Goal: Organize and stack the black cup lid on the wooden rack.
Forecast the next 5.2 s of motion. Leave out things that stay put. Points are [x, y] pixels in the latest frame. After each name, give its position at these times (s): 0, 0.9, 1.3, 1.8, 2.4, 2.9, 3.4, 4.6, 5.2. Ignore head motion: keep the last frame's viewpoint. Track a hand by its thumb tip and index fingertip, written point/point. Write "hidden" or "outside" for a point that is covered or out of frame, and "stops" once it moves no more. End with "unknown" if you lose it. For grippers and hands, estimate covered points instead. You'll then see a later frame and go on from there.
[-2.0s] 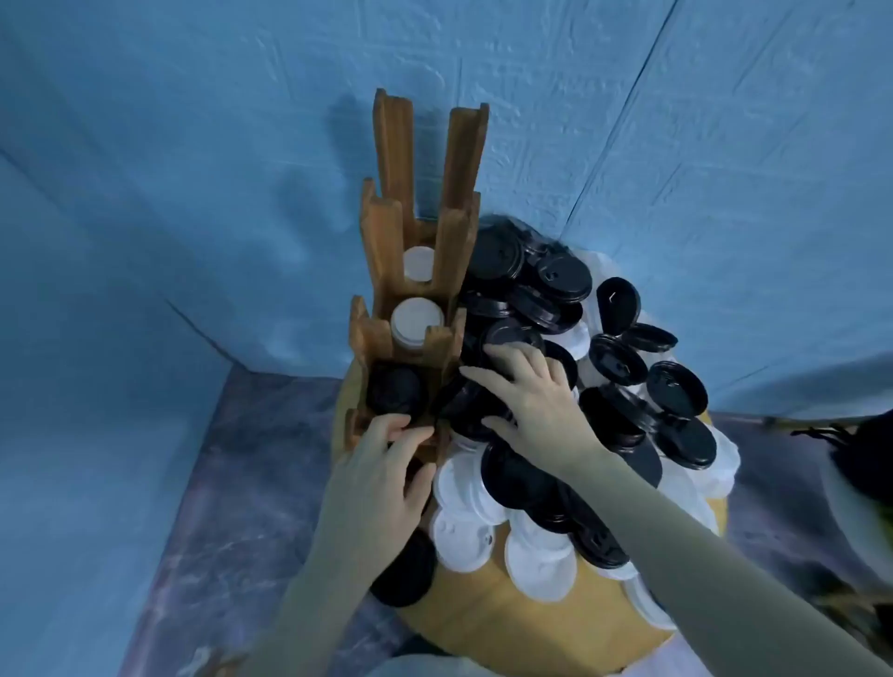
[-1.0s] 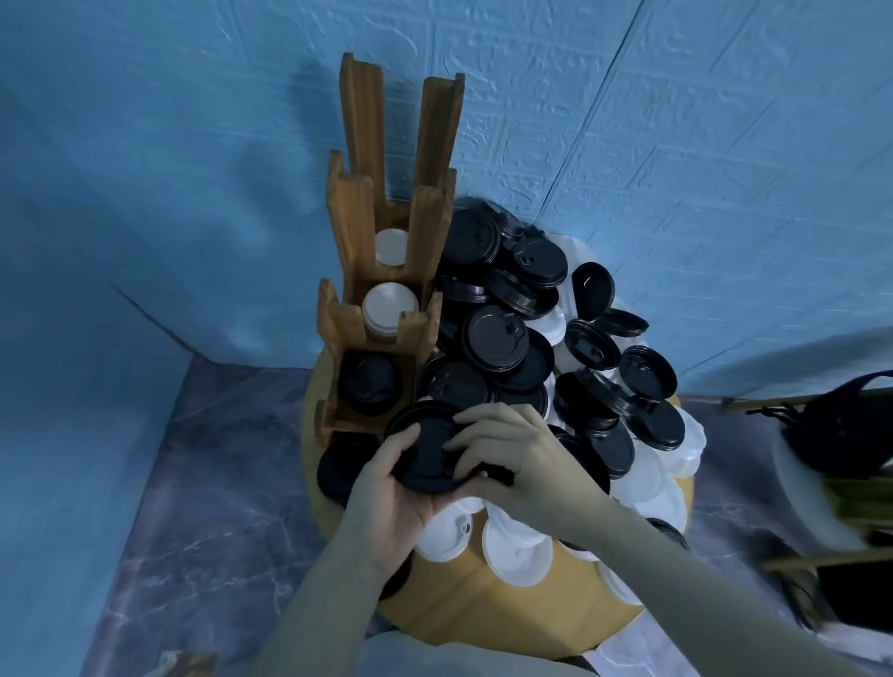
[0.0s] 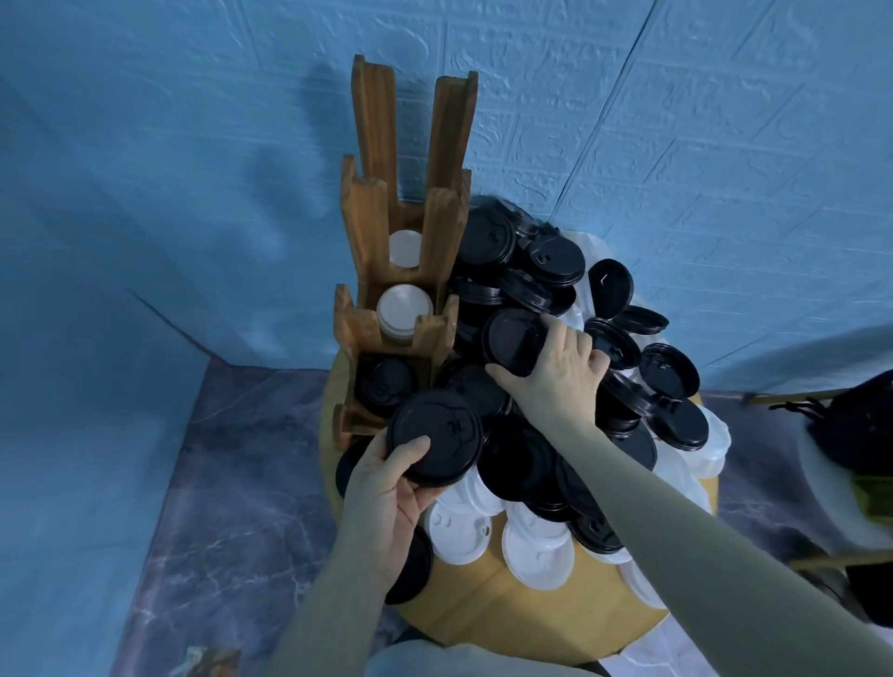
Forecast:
stack of black cup lids: [435, 437] [563, 486] [599, 568] [602, 556] [614, 540] [557, 555] [496, 535] [495, 529] [436, 524]
black cup lid: [515, 342] [573, 487] hidden hidden hidden hidden hidden hidden hidden
black cup lid: [695, 554] [695, 554] [695, 554] [681, 560] [637, 544] [560, 555] hidden hidden hidden
black cup lid: hidden hidden [598, 476] [598, 476] [598, 476] [598, 476] [588, 474] [497, 531] hidden
black cup lid: hidden hidden hidden hidden hidden hidden hidden [592, 487] [556, 482]
left hand: [430, 444]/[432, 412] [563, 470]/[558, 444] [610, 538]/[609, 513] [599, 525]/[598, 497] [598, 489]/[602, 475] [552, 534]/[553, 494] [491, 528]/[477, 469] [499, 525]/[485, 469] [428, 503]/[415, 469]
right hand: [490, 361]/[548, 315] [614, 481]/[604, 454] [659, 565]/[653, 547] [649, 572]/[712, 535] [602, 586]/[651, 492] [586, 558]/[591, 507] [585, 520]/[590, 491] [528, 535]/[533, 502] [537, 495]/[535, 491]

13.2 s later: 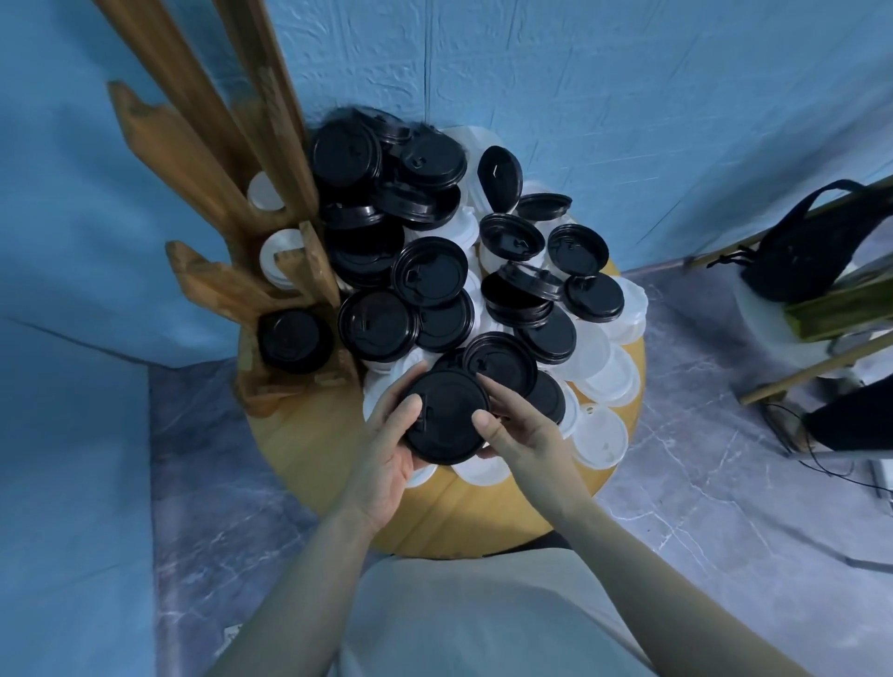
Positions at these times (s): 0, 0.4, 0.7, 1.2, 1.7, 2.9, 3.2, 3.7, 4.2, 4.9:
stack of black cup lids: [445, 416] [427, 414] [417, 412] [430, 403] [449, 403] [394, 423] [394, 420] [440, 400] [447, 410] [408, 412]
black cup lid: [500, 364] [500, 364] [498, 367] [490, 348] [452, 399] hidden hidden hidden hidden hidden
black cup lid: hidden hidden hidden hidden hidden [461, 381] [473, 384] [451, 394] [449, 408] hidden
right hand: [476, 416]/[475, 375] [494, 406]/[496, 377] [504, 407]/[502, 398] [540, 360]/[518, 353] [501, 379]/[496, 374] [441, 412]/[473, 342] [458, 412]/[489, 346] [424, 440]/[464, 355] [435, 448]/[462, 376] [496, 411]/[497, 411]

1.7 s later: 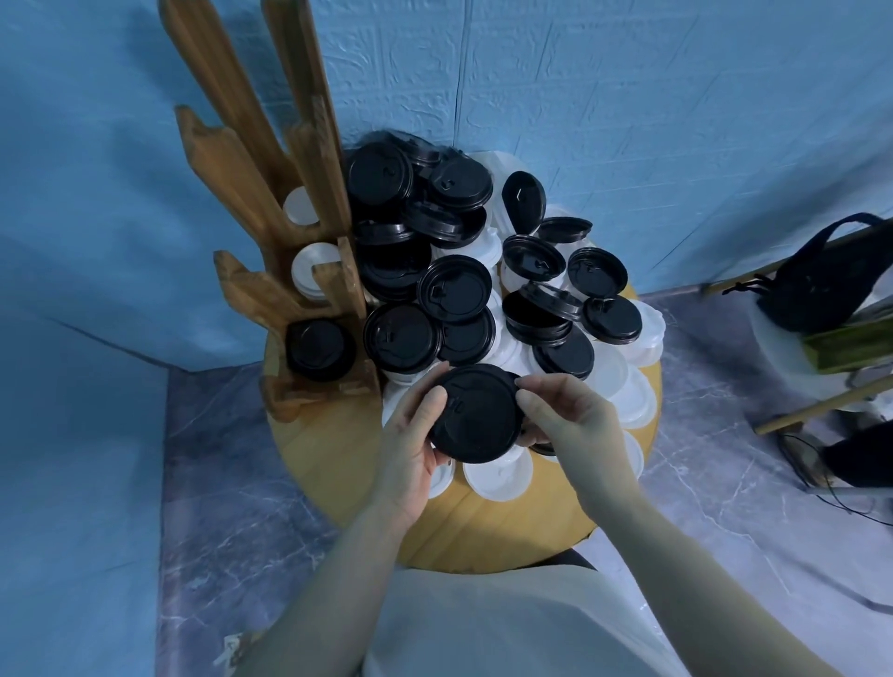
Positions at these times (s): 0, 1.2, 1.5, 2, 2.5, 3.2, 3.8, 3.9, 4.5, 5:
stack of black cup lids: [472, 416] [417, 433] [417, 430] [462, 413] [469, 423] [431, 423] [443, 423] [446, 423] [465, 418] [477, 429]
black cup lid: hidden [480, 396] [493, 399] [473, 407] [470, 421] hidden hidden hidden hidden hidden
black cup lid: hidden hidden hidden hidden [507, 385] [501, 402] [491, 399] [486, 398] [469, 412] [477, 427]
left hand: [451, 390]/[454, 368] [411, 425]/[406, 391] [410, 418]/[406, 388] [455, 394]/[450, 375] [467, 423]/[459, 383] [432, 418]/[417, 383] [441, 398]/[434, 368] [441, 397]/[438, 370] [437, 395]/[441, 370] [453, 411]/[462, 385]
right hand: [523, 395]/[518, 389] [460, 425]/[493, 358] [478, 426]/[509, 362] [446, 452]/[487, 370] [457, 459]/[485, 390] [514, 427]/[515, 427] [538, 397]/[521, 392] [532, 395]/[521, 392] [510, 436]/[512, 454] [521, 406]/[517, 392]

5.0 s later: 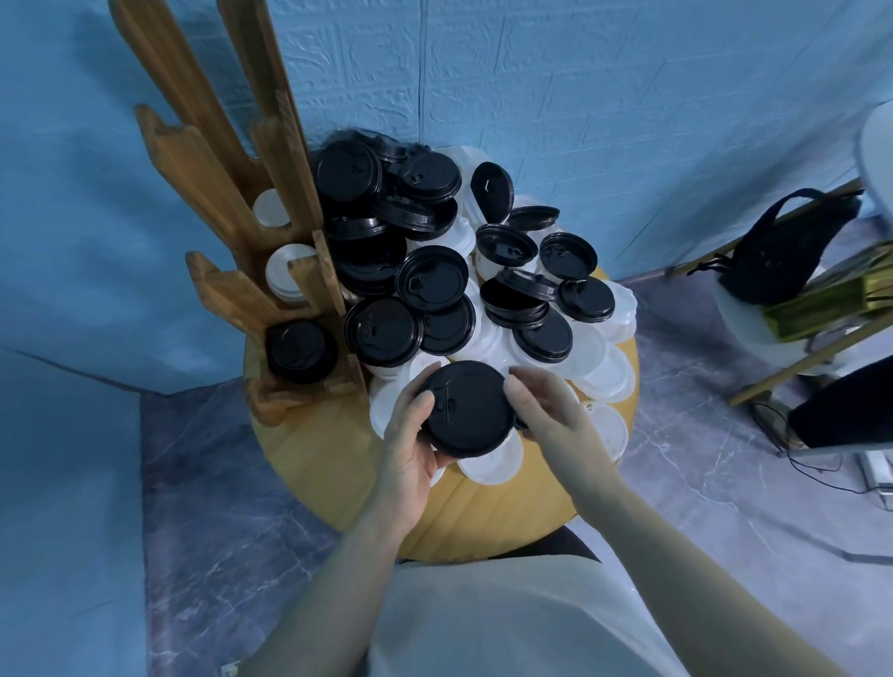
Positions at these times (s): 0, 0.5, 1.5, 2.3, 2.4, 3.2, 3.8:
stack of black cup lids: [466, 409] [480, 419] [515, 380] [554, 382] [544, 378] [524, 355] [556, 341]
black cup lid: [526, 283] [526, 283] [526, 283] [526, 283] [528, 279] [550, 282] [551, 333]
left hand: [441, 393]/[448, 370] [457, 412]/[458, 382] [516, 380]/[495, 345] [554, 383]/[507, 362] [541, 384]/[499, 361] [515, 351]/[483, 337] [552, 327]/[512, 314]
right hand: [507, 380]/[502, 370] [500, 418]/[501, 382] [533, 369]/[527, 331] [564, 279]/[572, 274] [536, 283]/[538, 257] [554, 311]/[555, 252] [581, 367]/[545, 307]

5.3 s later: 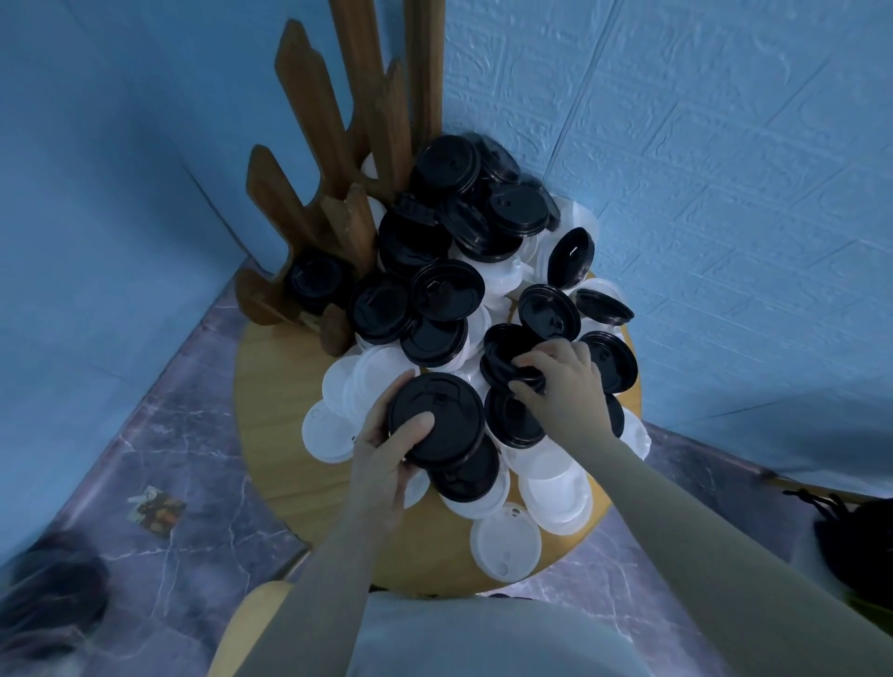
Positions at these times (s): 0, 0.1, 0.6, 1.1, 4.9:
stack of black cup lids: [435, 420] [435, 418] [458, 408] [489, 406] [253, 347]
black cup lid: [513, 355] [514, 357] [507, 389] [519, 387] hidden
left hand: [434, 422]/[421, 376] [435, 421]/[417, 372] [470, 403]/[452, 355] [474, 383]/[475, 350] [336, 363]/[337, 332]
right hand: [513, 386]/[520, 367] [520, 385]/[524, 376] [554, 380]/[523, 380] [543, 396]/[548, 386] [446, 344]/[446, 313]

